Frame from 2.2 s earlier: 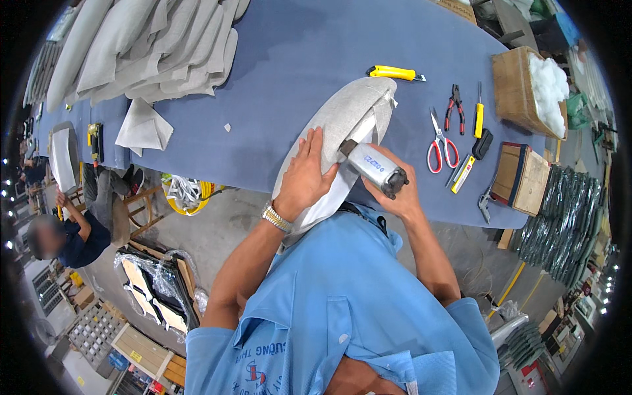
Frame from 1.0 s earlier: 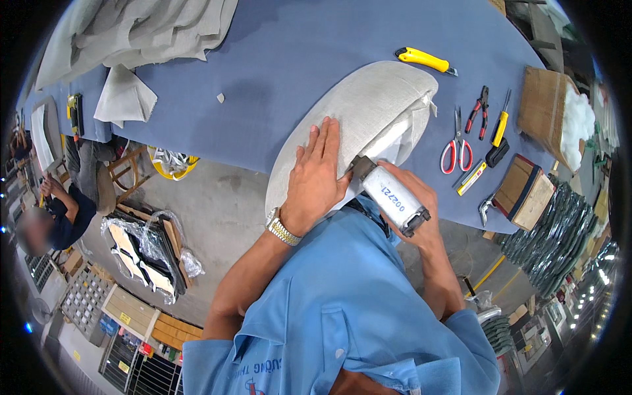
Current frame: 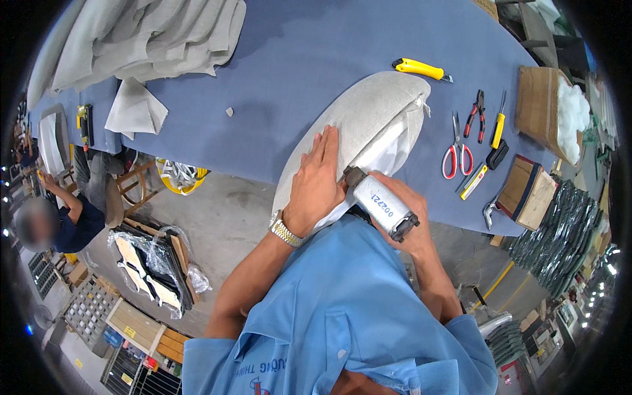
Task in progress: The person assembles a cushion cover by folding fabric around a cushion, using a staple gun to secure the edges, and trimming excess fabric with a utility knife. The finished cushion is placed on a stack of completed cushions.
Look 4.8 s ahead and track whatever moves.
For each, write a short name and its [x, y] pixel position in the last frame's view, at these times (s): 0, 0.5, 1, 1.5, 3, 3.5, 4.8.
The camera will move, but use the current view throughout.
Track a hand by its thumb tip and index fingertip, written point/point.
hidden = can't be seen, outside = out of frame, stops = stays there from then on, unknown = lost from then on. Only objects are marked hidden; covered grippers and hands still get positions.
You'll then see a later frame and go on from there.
gray fabric-covered cushion: [352, 140] [344, 147] [345, 141] [347, 142] [349, 136] [346, 105] [369, 138]
silver pneumatic staple gun: [380, 202] [377, 190] [373, 194] [374, 204] [361, 205] [428, 206] [415, 165]
left hand: [338, 178]/[330, 127] [337, 180]/[328, 121] [335, 184]/[313, 140] [335, 189]/[314, 144] [332, 180]/[319, 133] [337, 133]/[323, 90] [373, 177]/[351, 131]
right hand: [369, 214]/[373, 174] [366, 203]/[367, 166] [365, 203]/[369, 169] [364, 211]/[364, 177] [357, 218]/[355, 182] [407, 215]/[424, 181] [402, 179]/[408, 153]

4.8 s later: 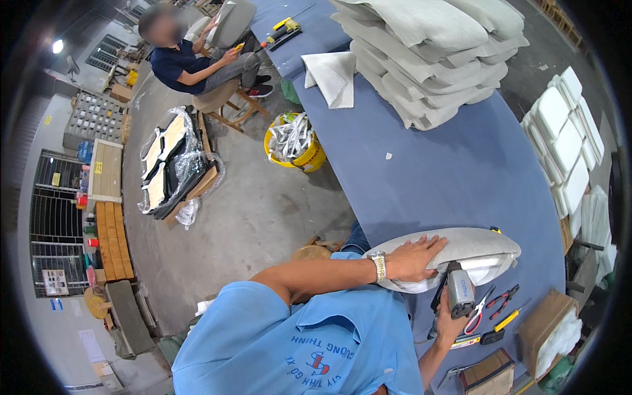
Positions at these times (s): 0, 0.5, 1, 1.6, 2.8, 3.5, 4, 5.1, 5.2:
gray fabric-covered cushion: [446, 254] [450, 257] [445, 256] [446, 254] [462, 166] [451, 174] stops
silver pneumatic staple gun: [458, 290] [444, 301] [442, 303] [438, 303] [462, 296] [427, 262] [426, 271] [388, 279] [385, 273]
left hand: [431, 277]/[444, 239] [421, 273]/[439, 238] [419, 276]/[440, 240] [417, 277]/[437, 239] [472, 198]/[486, 185] [313, 208]/[311, 210] [310, 186]/[310, 187] [318, 208]/[318, 207] [334, 215]/[339, 211]
right hand: [445, 292]/[461, 280] [432, 302]/[452, 283] [430, 304]/[449, 283] [424, 305]/[445, 284] [450, 293]/[458, 293] [413, 268]/[428, 265] [419, 268]/[419, 270] [383, 270]/[393, 275] [377, 266]/[388, 271]

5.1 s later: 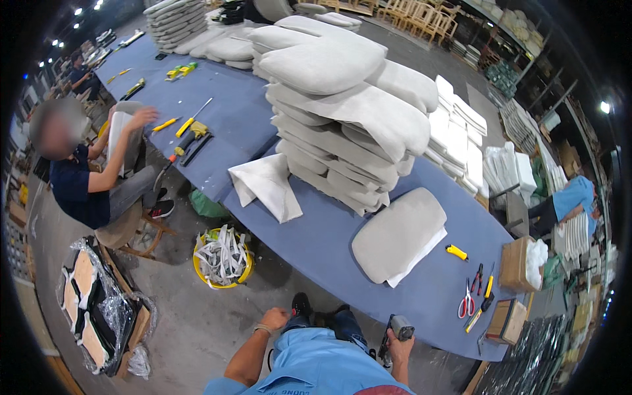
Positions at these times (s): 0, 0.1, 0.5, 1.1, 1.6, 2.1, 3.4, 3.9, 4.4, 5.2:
silver pneumatic staple gun: [398, 331] [399, 329] [437, 346] outside outside [478, 376] outside outside [463, 369] [430, 293]
left hand: [290, 317]/[288, 315] [320, 316]/[318, 310] [429, 339]/[443, 315] [444, 358]/[441, 351] [441, 313]/[446, 302] [436, 308]/[439, 299] outside outside outside/[460, 394] [379, 300]/[369, 294]
right hand: [390, 328]/[397, 326] [392, 329]/[400, 326] [450, 345]/[455, 336] outside outside [500, 373]/[503, 368] outside/[498, 394] outside [483, 380]/[469, 382] [436, 305]/[446, 287]

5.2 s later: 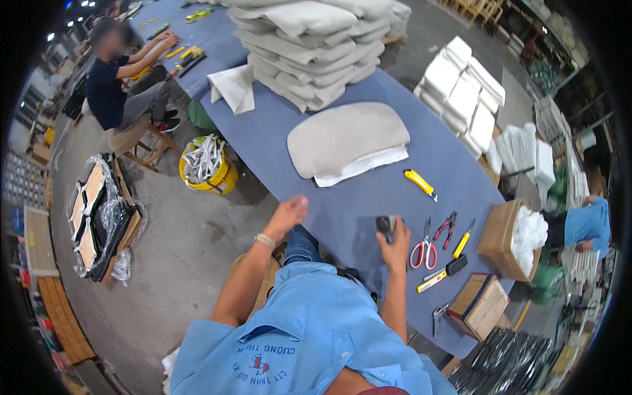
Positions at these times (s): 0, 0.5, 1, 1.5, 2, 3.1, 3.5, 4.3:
gray fabric-covered cushion: [348, 141] [350, 143] [365, 154] [366, 199] stops
silver pneumatic staple gun: [386, 229] [379, 254] [379, 254] [379, 254] [379, 254] [377, 267] [379, 254] [422, 233]
left hand: [307, 201]/[306, 199] [303, 155]/[299, 161] [317, 181]/[317, 191] [344, 178]/[342, 174] [361, 181]/[361, 177] [361, 213]/[355, 185] [359, 207]/[353, 182] [363, 212]/[354, 187]
right hand: [380, 235]/[397, 219] [366, 174]/[362, 181] [381, 160]/[375, 176] [364, 200]/[363, 219] [365, 191]/[366, 206] [385, 256]/[392, 245] [369, 247]/[381, 238] [413, 234]/[419, 231]

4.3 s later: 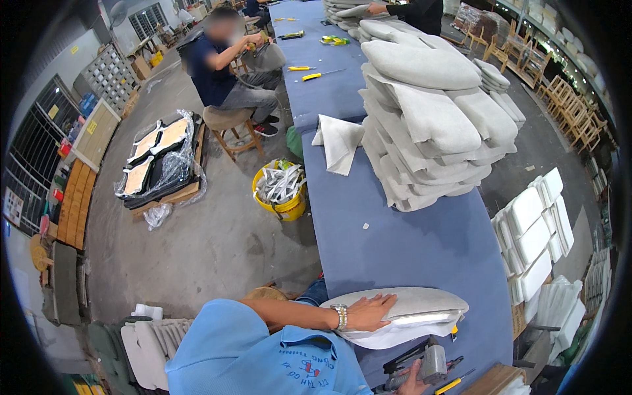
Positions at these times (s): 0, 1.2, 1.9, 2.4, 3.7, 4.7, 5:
silver pneumatic staple gun: [423, 362] [381, 346] [377, 352] [379, 348] [379, 352] [364, 337] [357, 328]
left hand: [387, 323]/[393, 296] [369, 321]/[386, 292] [365, 323]/[388, 296] [365, 331]/[392, 296] [361, 332]/[390, 303] [373, 322]/[358, 321] [362, 301]/[340, 310]
right hand: [414, 362]/[421, 360] [377, 348]/[389, 340] [370, 356]/[383, 344] [370, 349]/[382, 340] [368, 353]/[377, 349] [357, 347]/[368, 337] [354, 344]/[364, 331]

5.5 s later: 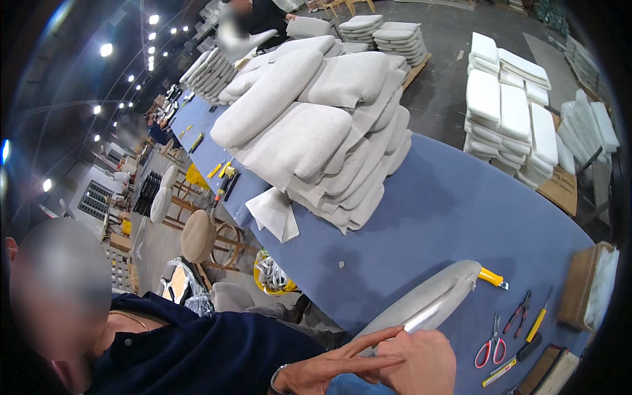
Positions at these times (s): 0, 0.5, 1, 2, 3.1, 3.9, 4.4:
gray fabric-covered cushion: [420, 306] [420, 306] [420, 306] [410, 317] [418, 316] [407, 319] [410, 323]
silver pneumatic staple gun: [389, 357] [388, 357] [393, 356] [424, 343] [433, 350] [425, 348] [396, 365]
left hand: outside/[395, 359] [371, 358]/[388, 306] [349, 316]/[349, 309] [362, 328]/[366, 320] [379, 332]/[380, 318] [395, 345]/[399, 314] [377, 350]/[377, 315]
right hand: [392, 365]/[394, 346] [385, 371]/[384, 351] [389, 361]/[394, 348] [414, 352]/[422, 349] [416, 359]/[429, 345] [414, 355]/[421, 345] [386, 375]/[395, 356]

